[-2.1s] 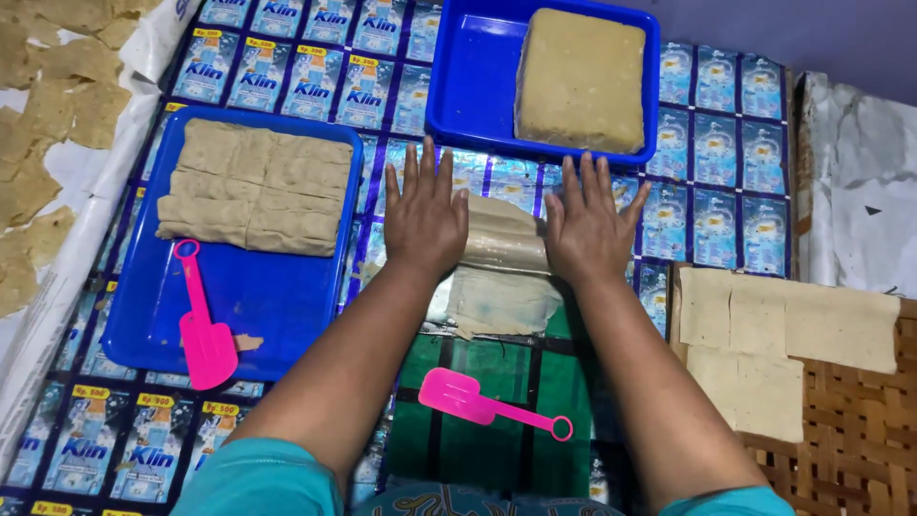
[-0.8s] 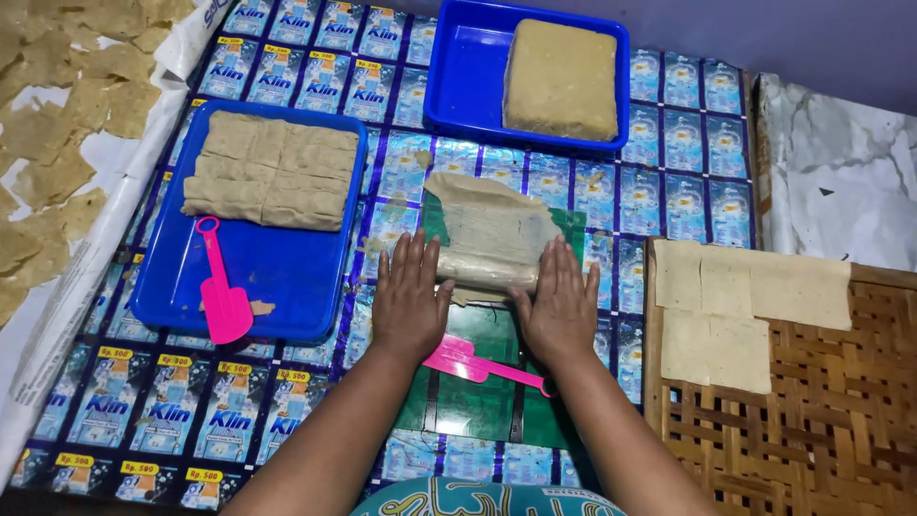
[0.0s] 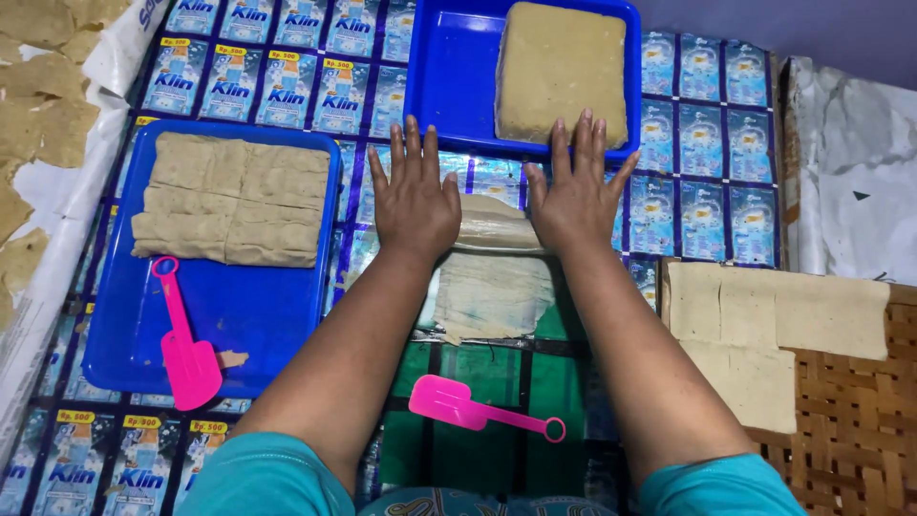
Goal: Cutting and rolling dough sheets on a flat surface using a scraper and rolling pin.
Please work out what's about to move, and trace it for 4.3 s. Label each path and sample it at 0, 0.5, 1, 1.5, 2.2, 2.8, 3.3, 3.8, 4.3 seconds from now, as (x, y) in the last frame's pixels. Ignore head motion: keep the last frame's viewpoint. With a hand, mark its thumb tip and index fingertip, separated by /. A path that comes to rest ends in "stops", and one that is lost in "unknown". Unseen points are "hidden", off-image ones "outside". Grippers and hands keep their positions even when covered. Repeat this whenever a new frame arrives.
plastic-wrapped rolling pin: (496, 234) (478, 287) (479, 289) (497, 231) (474, 272) (479, 282) (502, 226) (483, 268) (482, 305)
left hand: (451, 173)/(430, 130) (443, 295)/(436, 256) (450, 303)/(438, 258) (457, 167)/(438, 124) (438, 280)/(433, 243) (449, 297)/(435, 253) (470, 171)/(450, 129) (448, 279)/(447, 241) (452, 323)/(451, 273)
right hand: (529, 165)/(560, 122) (514, 290)/(538, 247) (511, 301)/(544, 253) (528, 159)/(556, 119) (511, 271)/(531, 230) (512, 291)/(539, 249) (533, 163)/(557, 120) (514, 269)/(534, 226) (512, 370)/(517, 325)

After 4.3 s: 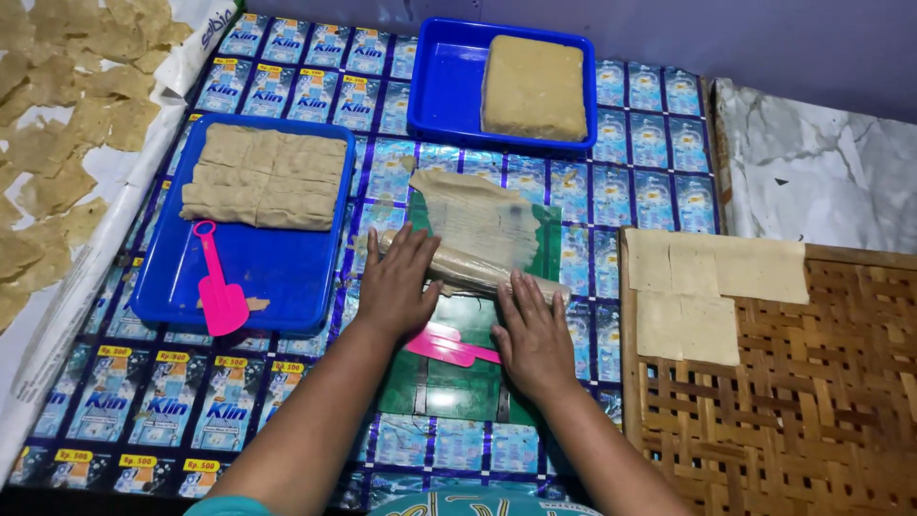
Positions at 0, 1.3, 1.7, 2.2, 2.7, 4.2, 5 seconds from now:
plastic-wrapped rolling pin: (466, 268) (404, 240) stops
pink plastic scraper: (467, 351) (517, 305) (517, 297) (517, 275) (519, 247) (452, 288) (449, 253)
left hand: (438, 287)/(438, 240) (409, 318)/(409, 282) (408, 315)/(410, 279) (409, 316)/(406, 277) stops
right hand: (493, 327)/(498, 284) (514, 332)/(525, 339) (514, 322)/(524, 327) (517, 301)/(528, 305) (517, 273)/(529, 277) (452, 314)/(465, 309) (453, 279)/(467, 282)

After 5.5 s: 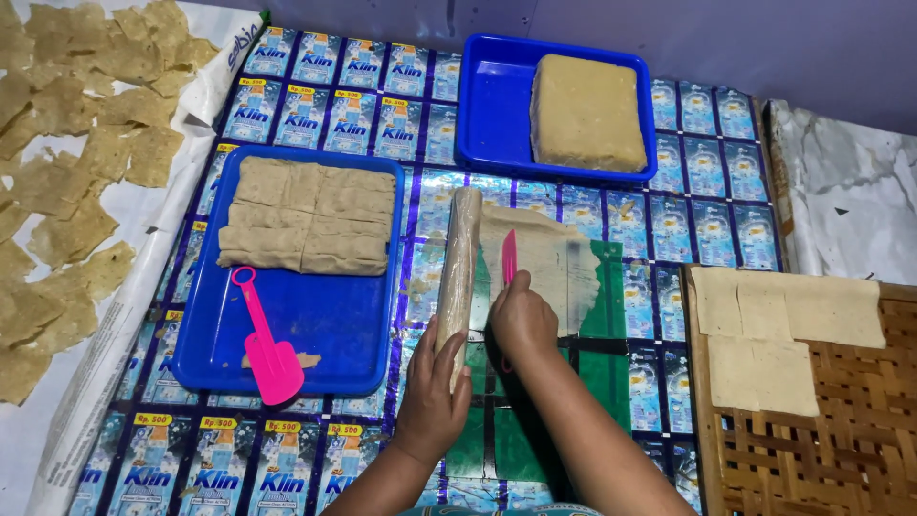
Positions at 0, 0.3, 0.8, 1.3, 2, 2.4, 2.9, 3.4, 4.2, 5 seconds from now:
pink plastic scraper: (509, 268) (512, 257) (638, 275) (655, 275) (631, 259) (600, 256) (569, 253) (544, 251) (640, 312) (592, 305)
right hand: (507, 288)/(518, 292) (510, 280)/(520, 284) (644, 289)/(642, 270) (660, 282)/(663, 277) (640, 265)/(641, 261) (611, 264)/(610, 257) (569, 261)/(577, 254) (543, 259)/(553, 254) (654, 318)/(649, 319) (603, 315)/(604, 315)

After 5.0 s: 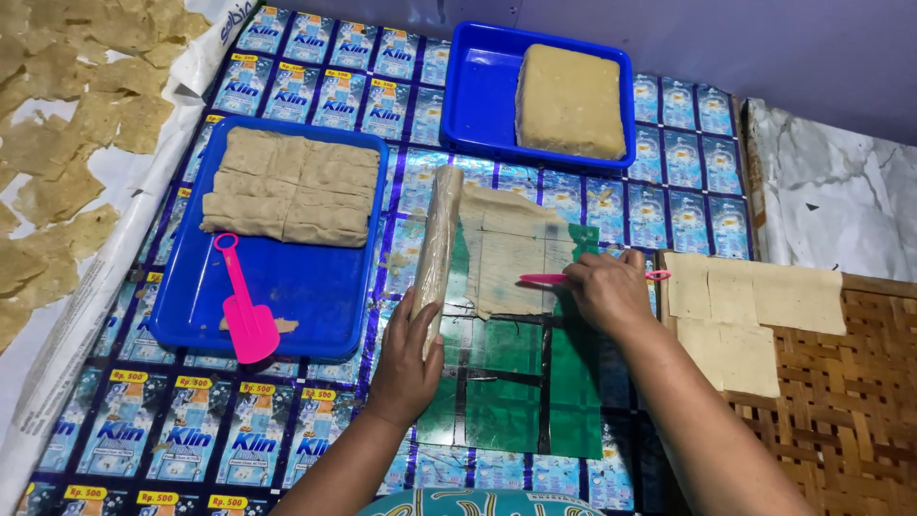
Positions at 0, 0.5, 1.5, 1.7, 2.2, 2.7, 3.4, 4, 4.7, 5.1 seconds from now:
plastic-wrapped rolling pin: (437, 258) (436, 259) (436, 261) (434, 263) (436, 261) (435, 264) (429, 260) (408, 263) stops
pink plastic scraper: (565, 278) (518, 274) (567, 296) (571, 258) (596, 277) (549, 323) (547, 306) (557, 288) (496, 269) (543, 286)
left hand: (438, 338)/(440, 304) (438, 338)/(439, 303) (437, 339)/(439, 306) (438, 340)/(440, 306) (438, 340)/(440, 307) (437, 343)/(440, 308) (441, 328)/(441, 293) (496, 260)/(506, 252) (456, 232)/(494, 249) (508, 254)/(502, 251)
right hand: (574, 288)/(576, 288) (527, 282)/(529, 280) (571, 301)/(571, 300) (581, 260)/(584, 265) (600, 287)/(605, 293) (545, 337)/(543, 345) (548, 326)/(548, 339) (552, 293)/(547, 310) (510, 309)/(513, 297) (544, 320)/(556, 304)

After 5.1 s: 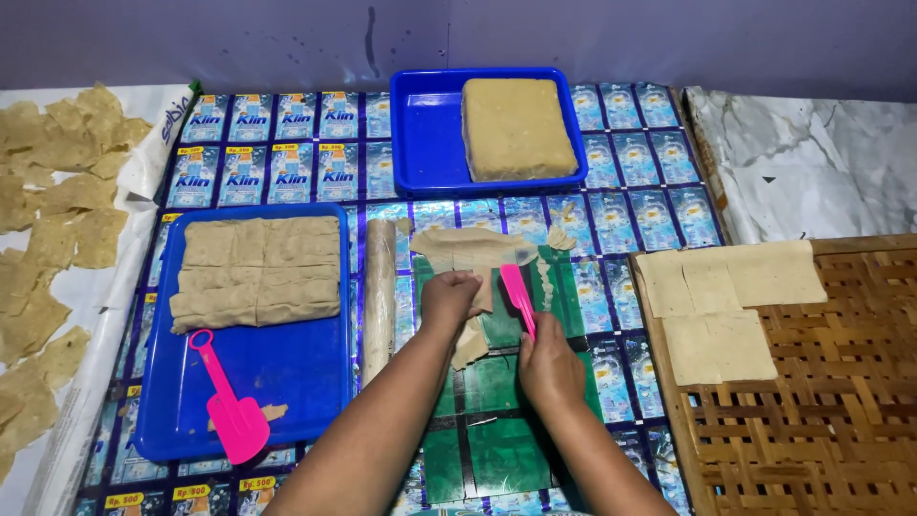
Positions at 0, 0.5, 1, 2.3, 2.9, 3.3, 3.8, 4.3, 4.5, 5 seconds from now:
pink plastic scraper: (521, 301) (510, 290) (508, 307) (508, 307) (508, 307) (515, 305) (526, 300) (537, 232) (467, 252) (446, 245)
thin rolled dough sheet: (479, 291) (469, 294) (587, 358) (778, 324) (771, 337) stops
long dough offcut strip: (473, 248) (473, 248) (473, 248) (473, 248) (473, 248) (473, 248) (473, 248) (469, 251) (447, 250) (471, 245)
left hand: (478, 279)/(472, 277) (476, 269)/(475, 264) (554, 338)/(548, 319) (509, 373)/(486, 341) (504, 373)/(486, 343) (503, 370)/(487, 343) (479, 371)/(471, 343) (425, 257)/(428, 229) (433, 249)/(434, 229) (435, 248)/(430, 230)
right hand: (526, 338)/(534, 319) (516, 305)/(502, 299) (636, 357)/(626, 345) (806, 356)/(814, 340) (827, 376)/(844, 371) (537, 365)/(541, 349) (543, 332)/(548, 329) (550, 258)/(554, 258) (473, 275)/(481, 276) (446, 281)/(453, 268)

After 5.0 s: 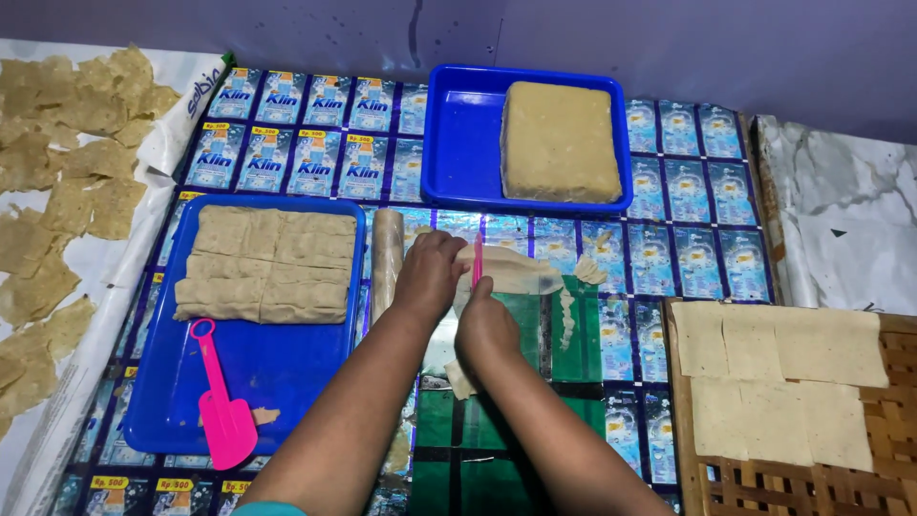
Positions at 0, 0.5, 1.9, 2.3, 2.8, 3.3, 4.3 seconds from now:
plastic-wrapped rolling pin: (385, 265) (385, 265) (384, 286) (467, 329) (513, 266) (505, 265) (504, 284)
pink plastic scraper: (477, 267) (517, 290) (536, 427) stops
left hand: (466, 268)/(463, 247) (454, 283)/(434, 261) (404, 345)/(370, 294) (435, 379)/(433, 330) (495, 280)/(469, 251) (458, 236)/(449, 244) (457, 259)/(457, 227)
right hand: (472, 307)/(481, 292) (518, 317)/(514, 322) (549, 306)/(536, 287) (513, 336)/(514, 295) (551, 249)/(572, 253) (549, 236)/(564, 249) (548, 260)/(547, 230)

